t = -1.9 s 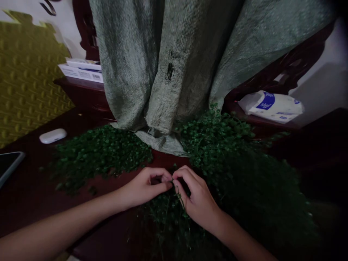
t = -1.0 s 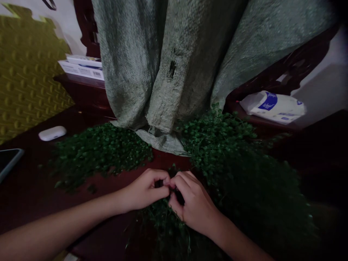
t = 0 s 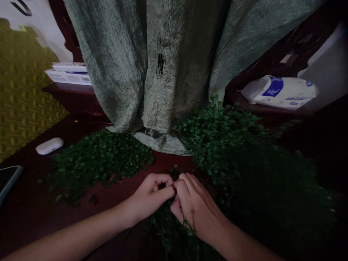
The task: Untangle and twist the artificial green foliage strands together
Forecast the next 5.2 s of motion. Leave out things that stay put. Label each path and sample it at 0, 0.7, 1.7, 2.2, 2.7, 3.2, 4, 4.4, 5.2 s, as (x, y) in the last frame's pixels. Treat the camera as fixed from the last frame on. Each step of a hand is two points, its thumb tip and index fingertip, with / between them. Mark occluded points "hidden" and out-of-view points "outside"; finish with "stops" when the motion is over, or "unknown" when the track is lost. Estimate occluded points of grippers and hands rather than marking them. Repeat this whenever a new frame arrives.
artificial green foliage sprig: (171, 228) (170, 227) (176, 210) (176, 209) (176, 222) (178, 224) (177, 230) (176, 232) (175, 225)
left hand: (174, 191)/(169, 196) (173, 194)/(170, 199) (153, 163)/(160, 161) (168, 178)/(178, 176) (173, 176)/(176, 180) (176, 181)/(175, 187) (170, 188)/(168, 197) (170, 191)/(166, 198) (150, 163)/(156, 157)
right hand: (182, 196)/(175, 200) (183, 198)/(175, 202) (191, 177)/(179, 167) (183, 178)/(174, 177) (173, 188)/(175, 181) (183, 185)/(177, 185) (179, 192)/(173, 192) (177, 194)/(171, 197) (181, 187)/(175, 187)

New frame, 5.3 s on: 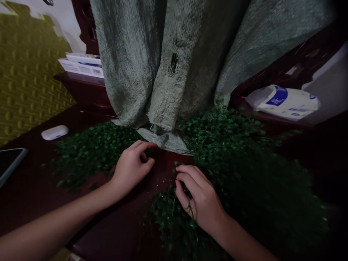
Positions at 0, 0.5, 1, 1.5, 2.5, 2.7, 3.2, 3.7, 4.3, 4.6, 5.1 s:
artificial green foliage sprig: (173, 217) (173, 216) (174, 216) (175, 220) (172, 228) (170, 228) (170, 226) (172, 213) (172, 212) (174, 216) (174, 217)
left hand: (152, 158)/(157, 147) (172, 168)/(173, 167) (174, 182)/(174, 173) (176, 188)/(176, 186) (175, 191)/(175, 193) (175, 190)/(174, 193) (171, 186)/(172, 190) (156, 151)/(156, 149) (160, 161)/(165, 163) (175, 181)/(177, 177) (176, 179)/(173, 172)
right hand: (181, 183)/(174, 183) (178, 187)/(169, 187) (181, 180)/(171, 173) (179, 185)/(175, 190) (176, 190)/(174, 194) (175, 189)/(173, 194) (178, 188)/(175, 195) (183, 183)/(177, 174) (186, 180)/(180, 168) (183, 181)/(180, 171) (178, 184)/(172, 172)

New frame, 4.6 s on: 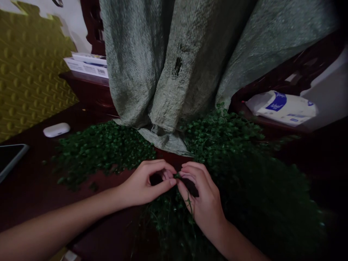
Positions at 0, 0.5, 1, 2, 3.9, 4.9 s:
artificial green foliage sprig: (173, 216) (173, 217) (172, 218) (171, 230) (163, 206) (161, 214)
left hand: (174, 182)/(177, 178) (176, 180)/(173, 172) (178, 180)/(171, 178) (168, 190)/(169, 191) (156, 155)/(159, 155) (147, 154)/(149, 154)
right hand: (183, 182)/(180, 172) (178, 185)/(172, 173) (179, 185)/(169, 181) (175, 193)/(173, 198) (175, 187)/(179, 181) (176, 189)/(172, 181)

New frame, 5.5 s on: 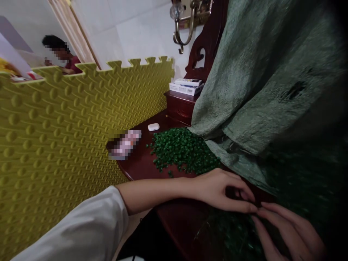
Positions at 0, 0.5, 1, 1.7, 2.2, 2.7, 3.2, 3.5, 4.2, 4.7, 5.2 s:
artificial green foliage sprig: (237, 233) (237, 234) (239, 247) outside outside (260, 257) (257, 255) (258, 257) outside outside outside
left hand: (257, 215)/(255, 204) (250, 218)/(251, 214) (241, 215)/(244, 215) (246, 214)/(240, 220) (251, 213)/(240, 220) (259, 201)/(257, 201) (221, 168)/(224, 169) (234, 180)/(234, 177) (258, 213)/(260, 213) (260, 221)/(256, 218) (252, 212)/(248, 199)
right hand: (258, 222)/(253, 211) (255, 221)/(255, 210) (254, 223)/(242, 220) (255, 225)/(253, 229) (267, 228)/(265, 242) (273, 217)/(271, 223) (266, 220)/(257, 207) (267, 217)/(257, 209) (258, 218)/(260, 215) (253, 216)/(252, 217) (259, 218)/(252, 218)

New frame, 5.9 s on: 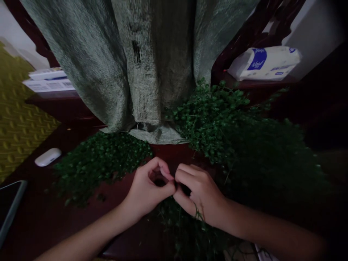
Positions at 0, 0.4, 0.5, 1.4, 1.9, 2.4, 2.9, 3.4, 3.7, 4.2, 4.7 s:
artificial green foliage sprig: (184, 223) (185, 229) (184, 231) (193, 190) (187, 192) (180, 191) (180, 202) (177, 202) (176, 206) (175, 213) (174, 217)
left hand: (174, 184)/(168, 177) (174, 186)/(167, 186) (176, 188)/(167, 184) (152, 157)/(155, 157) (151, 168)/(154, 170) (153, 152)/(157, 149) (170, 176)/(175, 170) (167, 177)/(171, 174) (168, 180)/(171, 178) (175, 189)/(174, 189) (173, 193)/(173, 195)
right hand: (180, 185)/(181, 192) (178, 191)/(178, 198) (178, 192)/(177, 198) (203, 150)/(201, 155) (196, 155)/(195, 160) (186, 160)/(183, 164) (183, 164)/(180, 168) (179, 173)/(169, 166) (178, 177)/(174, 179) (180, 187)/(180, 194) (178, 195)/(180, 203)

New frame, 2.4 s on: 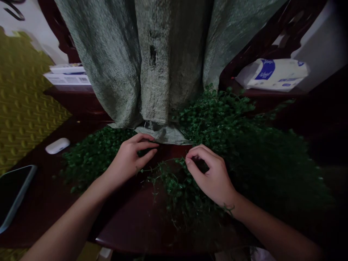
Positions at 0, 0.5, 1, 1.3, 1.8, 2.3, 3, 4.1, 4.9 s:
artificial green foliage sprig: (182, 188) (181, 199) (178, 199) (178, 201) (176, 209) (174, 212) (177, 206) (178, 201) (175, 200)
left hand: (158, 149)/(161, 147) (173, 173)/(178, 168) (171, 174)/(174, 172) (171, 177)/(174, 175) (177, 186)/(176, 186) (175, 190)/(174, 192) (170, 162)/(166, 161) (176, 171)/(179, 167) (176, 170)/(175, 173)
right hand: (190, 160)/(187, 163) (186, 163)/(184, 167) (182, 171)/(174, 163) (181, 174)/(177, 177) (181, 185)/(181, 192) (179, 192)/(181, 200) (183, 180)/(178, 182) (182, 170)/(178, 170) (181, 174)/(176, 171)

